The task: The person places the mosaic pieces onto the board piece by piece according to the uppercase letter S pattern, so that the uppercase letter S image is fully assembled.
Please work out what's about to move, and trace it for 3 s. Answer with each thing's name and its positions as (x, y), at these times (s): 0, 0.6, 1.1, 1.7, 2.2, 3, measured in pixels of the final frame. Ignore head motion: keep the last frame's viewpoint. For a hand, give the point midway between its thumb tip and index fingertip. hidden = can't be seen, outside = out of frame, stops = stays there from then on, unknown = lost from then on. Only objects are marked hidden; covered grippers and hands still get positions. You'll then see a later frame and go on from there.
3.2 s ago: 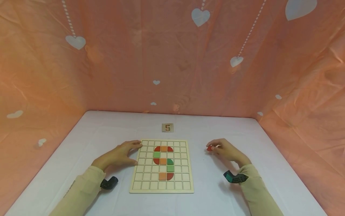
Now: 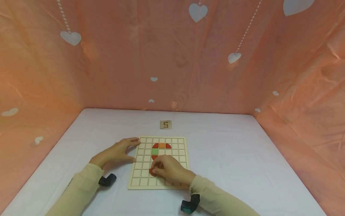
right hand: (150, 171) (149, 171) (149, 173) (149, 173) (152, 166) (166, 147)

